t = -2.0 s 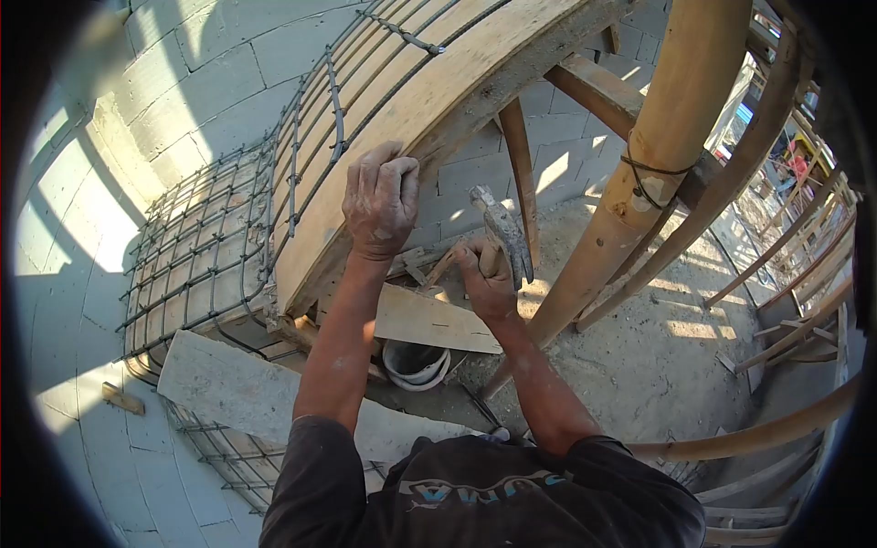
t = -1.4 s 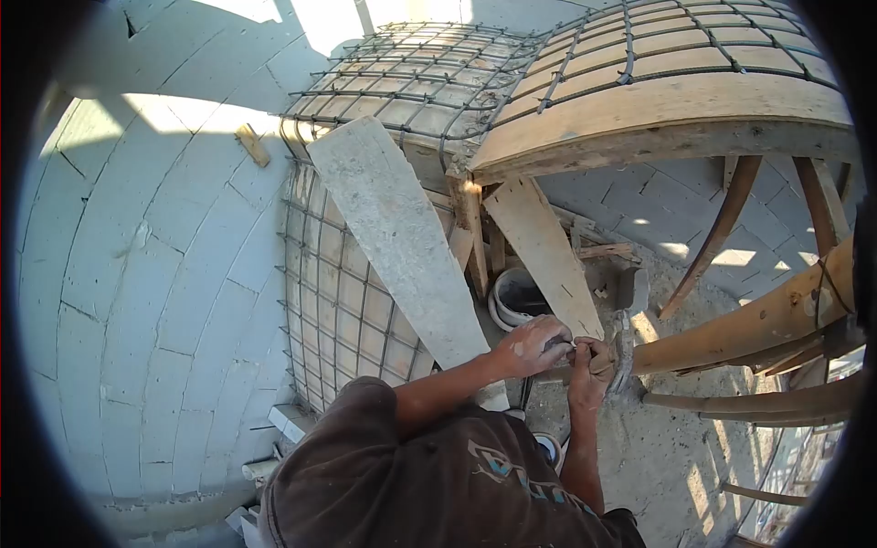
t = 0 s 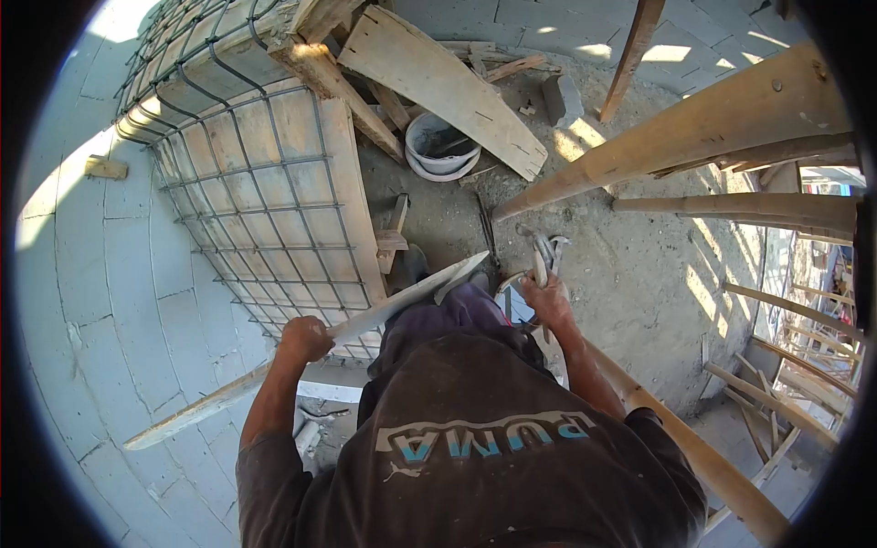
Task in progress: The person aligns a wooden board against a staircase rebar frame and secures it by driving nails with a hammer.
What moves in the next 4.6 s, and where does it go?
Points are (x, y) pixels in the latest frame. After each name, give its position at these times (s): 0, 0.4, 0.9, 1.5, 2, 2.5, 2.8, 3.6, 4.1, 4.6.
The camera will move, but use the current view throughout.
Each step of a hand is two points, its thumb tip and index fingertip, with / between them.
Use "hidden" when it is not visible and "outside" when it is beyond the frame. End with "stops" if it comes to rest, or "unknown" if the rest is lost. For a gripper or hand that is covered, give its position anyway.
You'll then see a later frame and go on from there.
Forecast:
long grey wooden board: (343, 333) (395, 352) (415, 284) (392, 256) (350, 273) (336, 201) (336, 186) (342, 189) (343, 184) (341, 179)
claw hammer with wooden handle: (544, 277) (526, 292) (448, 307) (416, 310) (402, 288) (452, 266) (493, 271) (464, 247) (491, 250) (489, 242)
left hand: (330, 345)/(319, 340) (350, 449)/(337, 449) (386, 478)/(381, 476) (387, 424)/(385, 418) (377, 385)/(364, 364) (363, 286)/(346, 291) (363, 261)/(347, 270) (358, 261)/(339, 273) (359, 253)/(342, 268) (359, 250)/(341, 257)
right hand: (525, 281)/(529, 283) (515, 270)/(511, 274) (442, 283)/(429, 286) (406, 288)/(385, 286) (386, 284)/(376, 284) (442, 248)/(437, 253) (487, 256)/(482, 262) (449, 241)/(452, 248) (479, 250)/(479, 256) (477, 262)/(480, 267)

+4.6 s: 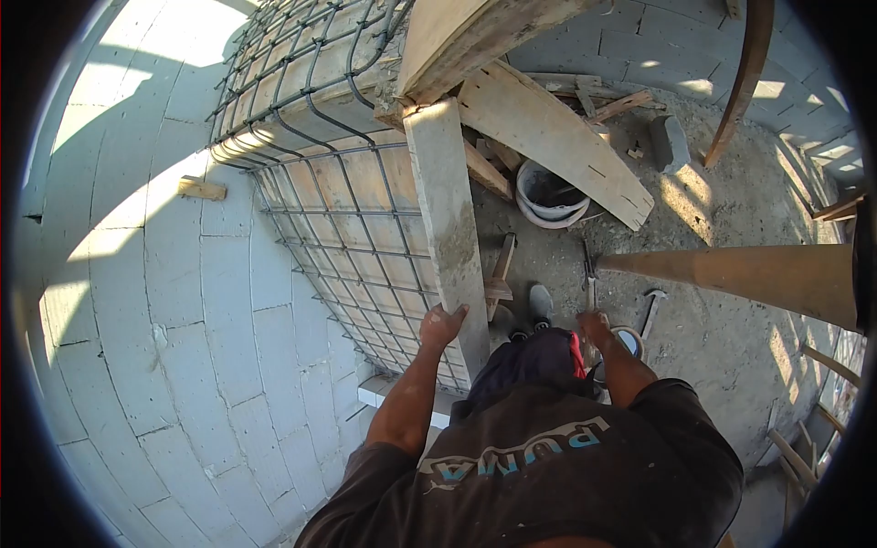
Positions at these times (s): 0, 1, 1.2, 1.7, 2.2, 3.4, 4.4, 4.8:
long grey wooden board: (454, 236) (452, 240) (451, 238) (479, 246) (455, 273) (454, 309) (456, 248) (456, 254)
claw hammer with wooden handle: (591, 301) (568, 313) (538, 299) (498, 257) (453, 248) (467, 232) (446, 242) (450, 238)
left hand: (466, 309)/(448, 310) (467, 309)/(446, 312) (467, 309)/(445, 310) (469, 343)/(457, 339) (468, 343)/(467, 337) (471, 348)/(471, 343) (466, 358)/(459, 343) (465, 352)/(460, 337)
right hand: (576, 320)/(579, 325) (557, 303)/(556, 308) (526, 286)/(524, 287) (481, 242)/(485, 241) (433, 235)/(446, 227) (444, 224)/(458, 216) (429, 240)/(436, 239) (430, 231)/(440, 234)

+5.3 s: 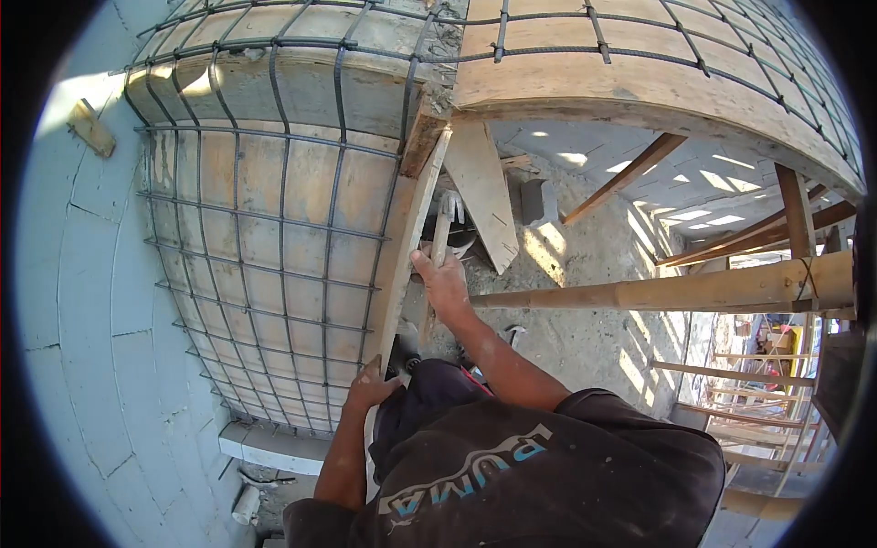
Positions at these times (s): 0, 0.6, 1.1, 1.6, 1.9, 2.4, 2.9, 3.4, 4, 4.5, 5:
long grey wooden board: (403, 260) (403, 257) (403, 262) (379, 353) (376, 353) (372, 356) (377, 345) (418, 249) (432, 254) (444, 253) (441, 242)
claw hammer with wooden handle: (438, 249) (459, 254) (508, 297) (524, 328) (494, 313) (480, 324) (482, 318) (498, 350) (502, 294) (492, 176) (469, 150)
left hand: (399, 378)/(377, 357) (406, 298)/(396, 286) (409, 296)/(395, 287) (410, 306)/(390, 294) (407, 306)/(392, 294) (408, 308)/(391, 288) (409, 305)/(393, 290) (440, 253)/(405, 231) (444, 157)/(413, 145) (445, 157)/(420, 145) (449, 155)/(423, 144)
right hand: (414, 254)/(417, 255) (441, 251)/(440, 254) (492, 297)/(494, 298) (515, 342)/(520, 345) (487, 328)/(492, 328) (467, 333)/(475, 331) (477, 335)/(485, 335) (492, 366)/(499, 363) (494, 295)/(492, 299) (482, 164)/(482, 170) (457, 141)/(452, 149)

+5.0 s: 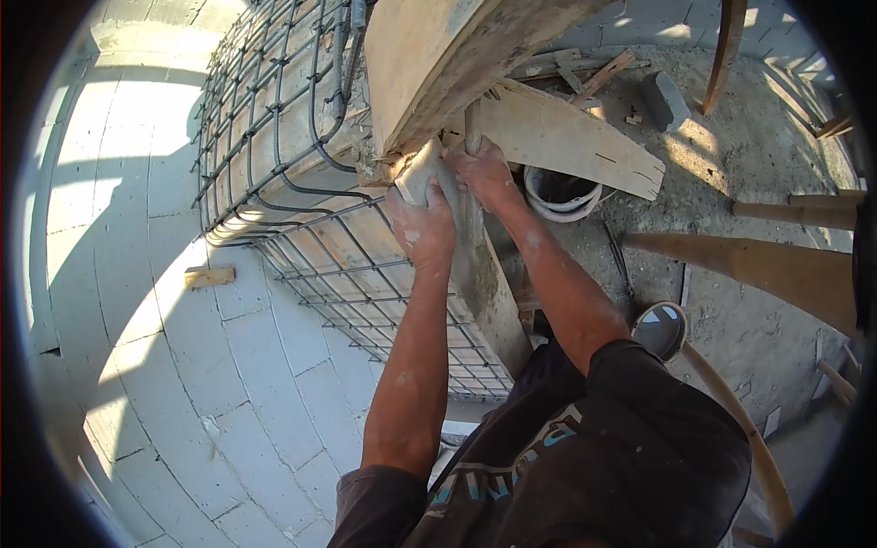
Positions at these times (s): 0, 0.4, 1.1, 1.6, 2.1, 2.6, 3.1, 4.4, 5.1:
long grey wooden board: (473, 267) (469, 272) (478, 281) (479, 303) (478, 304) (474, 277) (484, 275) (474, 274) (473, 266)
claw hammer with wooden handle: (471, 144) (485, 182) (508, 201) (489, 203) (491, 199) (518, 211) (573, 239) (623, 273) (604, 276)
left hand: (433, 181)/(406, 184) (431, 183)/(401, 189) (441, 202)/(407, 191) (435, 196)/(427, 192) (437, 191)/(424, 191) (415, 198)/(393, 192) (433, 185)/(405, 189) (490, 311)/(466, 311) (495, 301)/(477, 301)
right hand: (447, 148)/(457, 152) (459, 176)/(467, 184) (484, 196)/(489, 200) (465, 197)/(468, 200) (468, 188)/(473, 191) (498, 200)/(505, 201) (557, 225)/(563, 226) (608, 268)/(611, 267) (587, 273)/(591, 270)

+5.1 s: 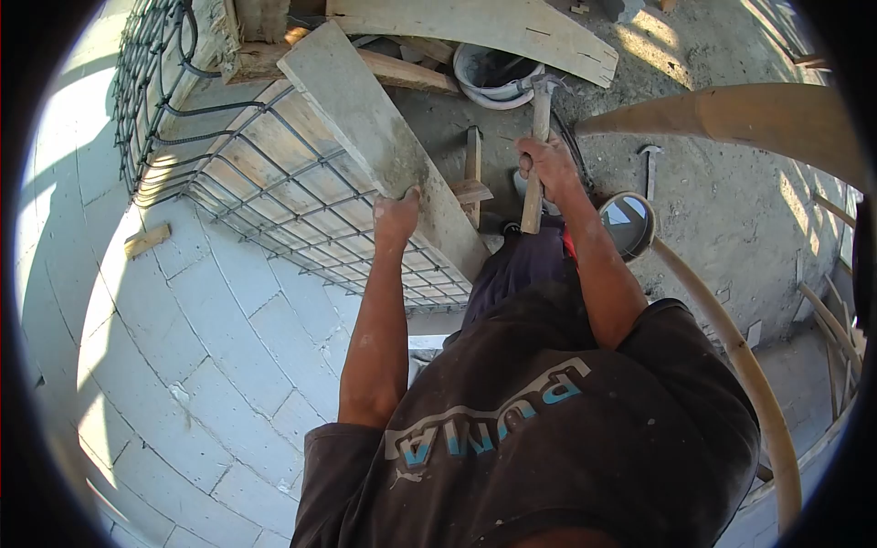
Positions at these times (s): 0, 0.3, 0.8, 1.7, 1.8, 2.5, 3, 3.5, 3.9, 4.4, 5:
long grey wooden board: (386, 153) (383, 151) (384, 161) (388, 148) (389, 151) (385, 163) (374, 153) (368, 159) (317, 75) (317, 74) (355, 203)
claw hammer with wooden handle: (539, 144) (530, 152) (532, 146) (488, 116) (457, 131) (441, 140) (363, 37) (366, 41) (352, 31) (349, 49) (337, 42)
left hand: (415, 187)/(399, 193) (402, 170)/(383, 164) (332, 82)/(316, 85) (332, 78)/(315, 82) (332, 78)/(316, 83) (329, 80)/(317, 83) (326, 81)/(314, 85) (327, 83)/(313, 86) (323, 84)/(305, 84) (320, 86)/(306, 84) (320, 88)/(311, 90)
right hand: (517, 141)/(522, 138) (508, 150)/(516, 148) (511, 140)/(520, 140) (467, 111)/(472, 115) (432, 128)/(439, 133) (421, 146)/(429, 147) (338, 32)/(346, 35) (338, 36)/(352, 32) (329, 38)/(340, 35) (327, 53)/(339, 53) (324, 53)/(337, 53)

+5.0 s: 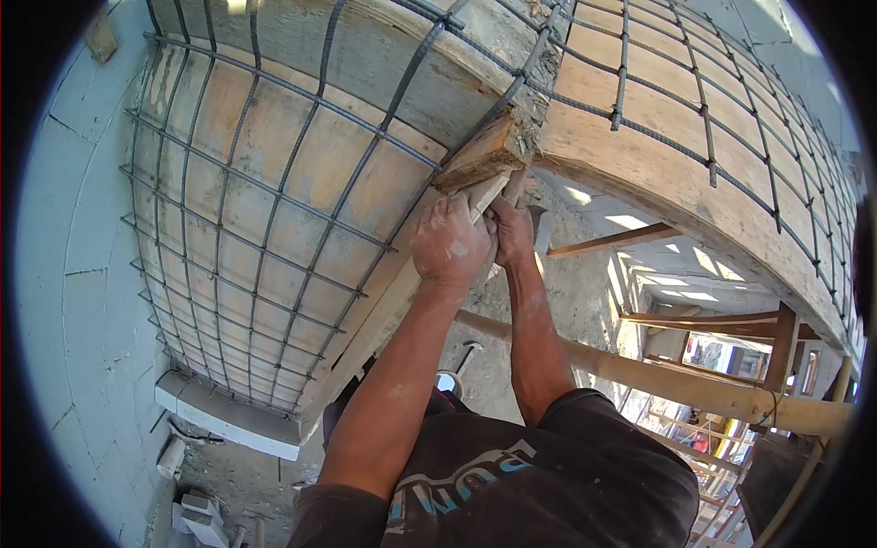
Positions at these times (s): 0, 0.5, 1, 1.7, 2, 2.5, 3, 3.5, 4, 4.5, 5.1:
long grey wooden board: (384, 308) (387, 303) (405, 286) (421, 297) (412, 299) (409, 291) (447, 255) (464, 246) (472, 280) (485, 278) (481, 281)
claw hammer with wooden handle: (510, 199) (514, 196) (506, 219) (519, 242) (514, 237) (503, 237) (499, 232) (523, 226) (519, 230) (525, 222) (516, 211)
left hand: (478, 215)/(461, 200) (476, 215)/(456, 195) (395, 339)/(377, 311) (389, 364)/(384, 332) (388, 361)/(381, 329) (385, 349)/(380, 322) (459, 285)/(440, 245) (475, 237)/(461, 221) (484, 238)/(462, 222) (504, 204)/(477, 140) (513, 202)/(481, 148)
right hand: (492, 189)/(493, 198) (492, 193)/(496, 199) (492, 192)/(497, 198) (508, 213)/(510, 211) (500, 202)/(503, 200) (493, 198)/(495, 200) (490, 195)/(491, 200) (511, 202)/(514, 206) (515, 211)/(512, 216) (527, 194)/(522, 196) (522, 186)/(509, 188)

